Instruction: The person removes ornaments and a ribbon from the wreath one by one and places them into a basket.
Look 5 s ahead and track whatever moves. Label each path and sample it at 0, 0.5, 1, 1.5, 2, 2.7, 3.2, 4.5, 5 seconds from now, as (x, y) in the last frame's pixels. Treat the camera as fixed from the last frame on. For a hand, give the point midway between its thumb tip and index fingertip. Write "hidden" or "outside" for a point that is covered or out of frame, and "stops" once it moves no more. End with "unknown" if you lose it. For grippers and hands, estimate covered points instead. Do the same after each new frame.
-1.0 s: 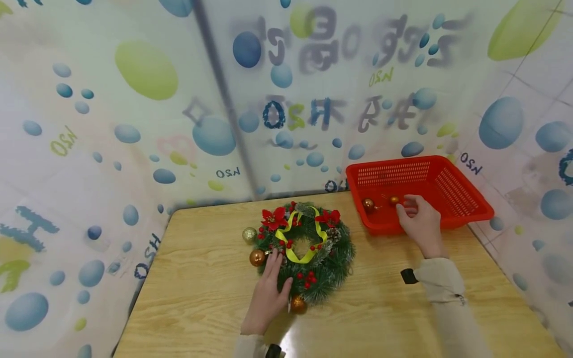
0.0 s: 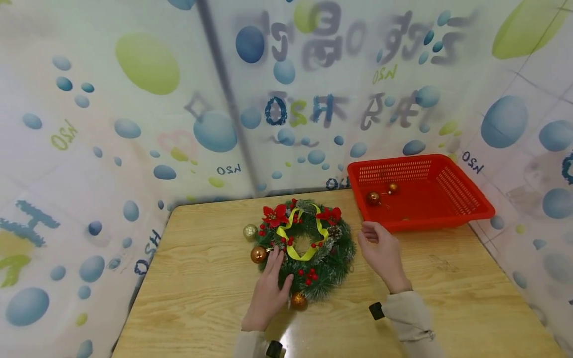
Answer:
matte orange ball ornament: (299, 301) (299, 301) (299, 301) (299, 301) (299, 301) (302, 300) (315, 300) (344, 288) (349, 281)
shiny copper ball ornament: (259, 255) (259, 255) (259, 255) (259, 255) hidden hidden hidden (287, 287) (295, 289)
glittery gold ball ornament: (251, 232) (251, 232) (251, 232) (251, 232) (251, 232) (252, 231) (248, 243) (249, 275) (254, 285)
left hand: (283, 263) (283, 264) (283, 263) (281, 263) (267, 239) (272, 246) (276, 254) (287, 277) (293, 280)
right hand: (354, 230) (337, 246) (329, 253) (319, 259) (320, 266) (321, 269) (328, 259) unknown

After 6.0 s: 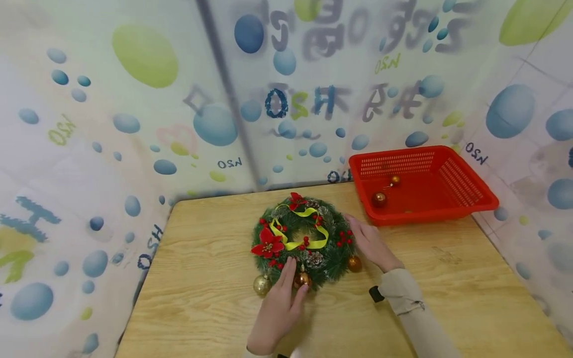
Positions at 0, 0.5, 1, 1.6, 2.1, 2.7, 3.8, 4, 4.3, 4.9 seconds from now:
matte orange ball ornament: (355, 264) (355, 264) (356, 262) (358, 261) (360, 257) (361, 253) (357, 244) (353, 244) (349, 239) (346, 234)
left hand: (296, 271) (269, 251) stops
right hand: (343, 217) (353, 249) (348, 260) (351, 261) (354, 257) (355, 252) (352, 242) (349, 242) (345, 238) (343, 232)

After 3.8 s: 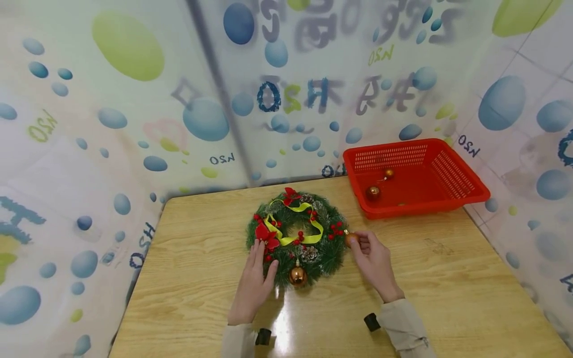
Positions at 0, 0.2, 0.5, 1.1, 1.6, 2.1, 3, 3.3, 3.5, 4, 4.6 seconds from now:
matte orange ball ornament: (352, 240) (348, 240) (344, 235) (341, 230) (340, 217) (358, 187) (396, 160) (403, 155) (407, 154) (395, 186) (395, 186)
right hand: (347, 237) (343, 237) (340, 233) (338, 227) (339, 214) (361, 188) (396, 163) (403, 162) (406, 161) (416, 161) (406, 175)

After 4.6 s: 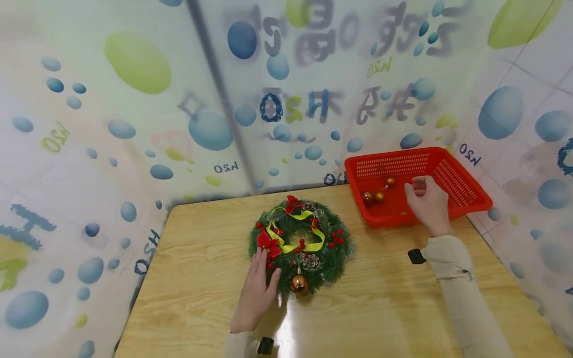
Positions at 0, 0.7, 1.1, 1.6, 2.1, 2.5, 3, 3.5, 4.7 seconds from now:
shiny copper ball ornament: (299, 283) (299, 283) (299, 283) (299, 283) (299, 283) (303, 282) (314, 277) (329, 268) (336, 259)
glittery gold ball ornament: hidden hidden hidden (262, 288) (262, 288) (264, 288) (276, 298) (294, 299) (311, 299)
left hand: (267, 259) (267, 259) (264, 254) (258, 243) (256, 244) (256, 246) (258, 257) (267, 269) (267, 273)
right hand: (405, 183) (373, 210) (361, 223) (348, 242) (328, 266) (325, 269) unknown

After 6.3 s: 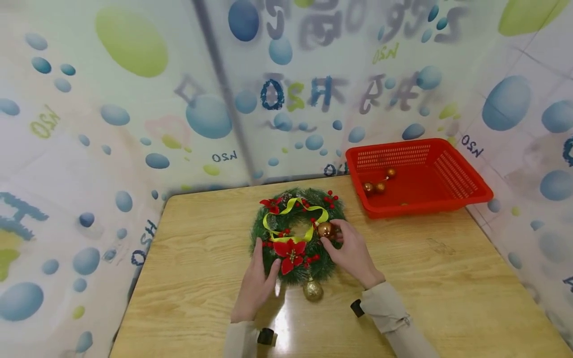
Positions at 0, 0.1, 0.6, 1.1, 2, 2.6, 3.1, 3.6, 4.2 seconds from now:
shiny copper ball ornament: (325, 230) (325, 227) (338, 220) (352, 208) (387, 179) (412, 166) (408, 180) stops
right hand: (320, 231) (320, 230) (332, 222) (346, 208) (379, 182) (403, 168) (414, 168) (408, 180) (374, 197)

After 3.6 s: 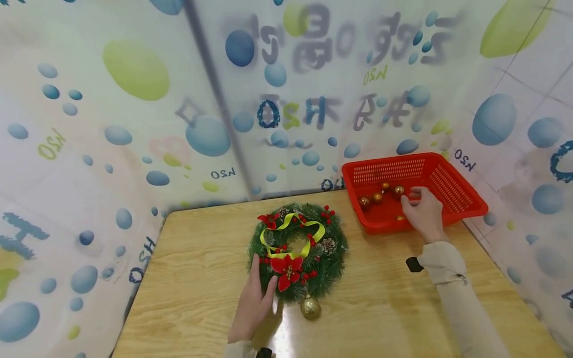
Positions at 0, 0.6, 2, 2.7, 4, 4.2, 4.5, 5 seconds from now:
glittery gold ball ornament: (311, 307) (311, 307) (311, 307) (314, 305) hidden hidden (350, 275) (352, 273)
left hand: (261, 265) (261, 264) (253, 257) (255, 254) (273, 288) (275, 290) (273, 288) (261, 262)
right hand: (402, 193) (369, 210) (320, 257) (313, 267) (321, 237) (321, 234) (331, 232) (347, 268)

